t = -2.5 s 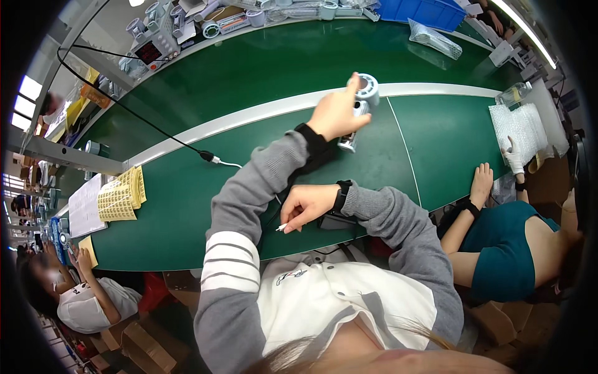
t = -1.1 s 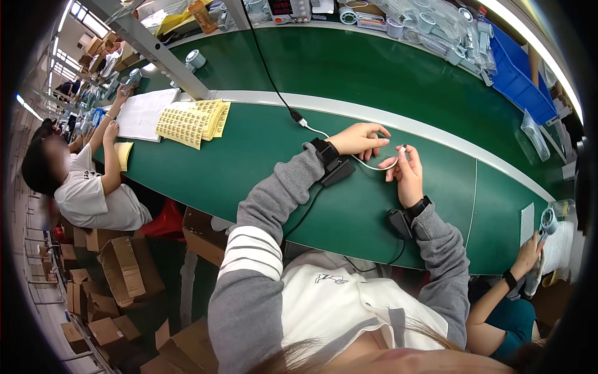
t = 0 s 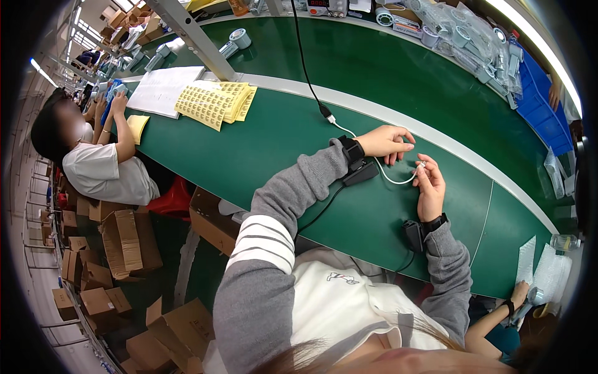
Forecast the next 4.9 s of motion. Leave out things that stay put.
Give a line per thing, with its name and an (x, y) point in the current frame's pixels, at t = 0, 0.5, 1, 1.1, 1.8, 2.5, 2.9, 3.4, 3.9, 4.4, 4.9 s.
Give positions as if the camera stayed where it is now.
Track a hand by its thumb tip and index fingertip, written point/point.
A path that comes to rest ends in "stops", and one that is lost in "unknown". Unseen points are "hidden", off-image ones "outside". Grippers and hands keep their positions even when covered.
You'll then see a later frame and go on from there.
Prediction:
light blue handheld fan: (234, 45) (234, 45) (234, 45) (234, 45) (234, 45) (283, 37) (282, 46) (451, 118) (426, 119) (425, 121) (426, 128)
white charging cable: (378, 165) (378, 164) (378, 163) (378, 163) (371, 156) (369, 154) (367, 152) (373, 164) (380, 171) (396, 172) (379, 140)
right hand: (421, 169)/(418, 163) (421, 168)/(417, 160) (420, 167)/(415, 161) (419, 167)/(415, 162) (419, 165)/(414, 162) (411, 166)/(407, 163) (406, 165)/(402, 163) (409, 173)/(406, 170) (414, 178)/(410, 173) (418, 185)/(415, 181) (416, 185)/(412, 183)

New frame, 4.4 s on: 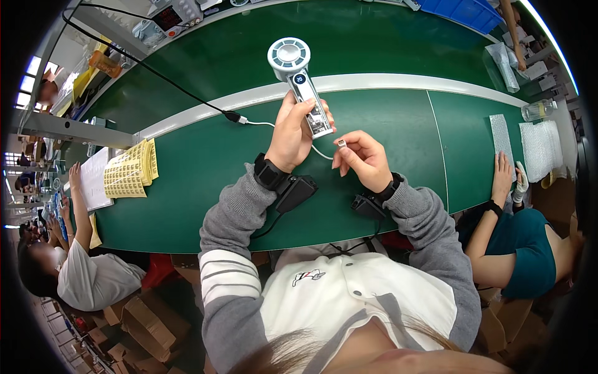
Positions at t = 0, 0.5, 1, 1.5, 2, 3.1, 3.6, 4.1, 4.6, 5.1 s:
light blue handheld fan: (301, 85) (311, 92) (306, 103) (300, 109) (94, 316) (492, 137) (521, 209) stops
white charging cable: (313, 148) (278, 126) (278, 128) (272, 119) (297, 125) (264, 158) (281, 147) (293, 149) (306, 132) (302, 131)
left hand: (309, 101)/(311, 89) (319, 107)/(319, 92) (317, 111)/(308, 96) (303, 98)/(306, 89) (90, 321)/(60, 290) (440, 119)/(436, 76) (442, 124)/(438, 94) (272, 105)/(278, 106) (259, 102)/(266, 108) (145, 115)/(144, 117)
right hand: (343, 148)/(338, 145) (343, 148)/(338, 147) (345, 139)/(339, 144) (341, 144)/(339, 144) (340, 143)/(337, 142) (338, 233)/(335, 229) (339, 229)/(335, 225) (328, 162)/(327, 164) (363, 124)/(355, 126) (359, 124)/(352, 129)

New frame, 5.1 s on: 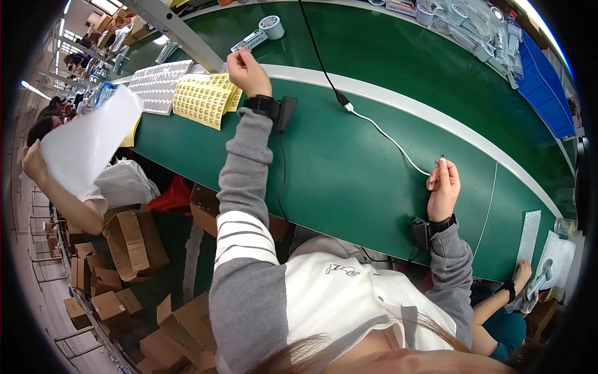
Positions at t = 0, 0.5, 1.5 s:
light blue handheld fan: (260, 35) (276, 34) (452, 128)
white charging cable: (394, 142) (391, 140) (387, 123)
left hand: (255, 47)/(251, 49) (272, 50)/(259, 41) (441, 142)/(445, 138)

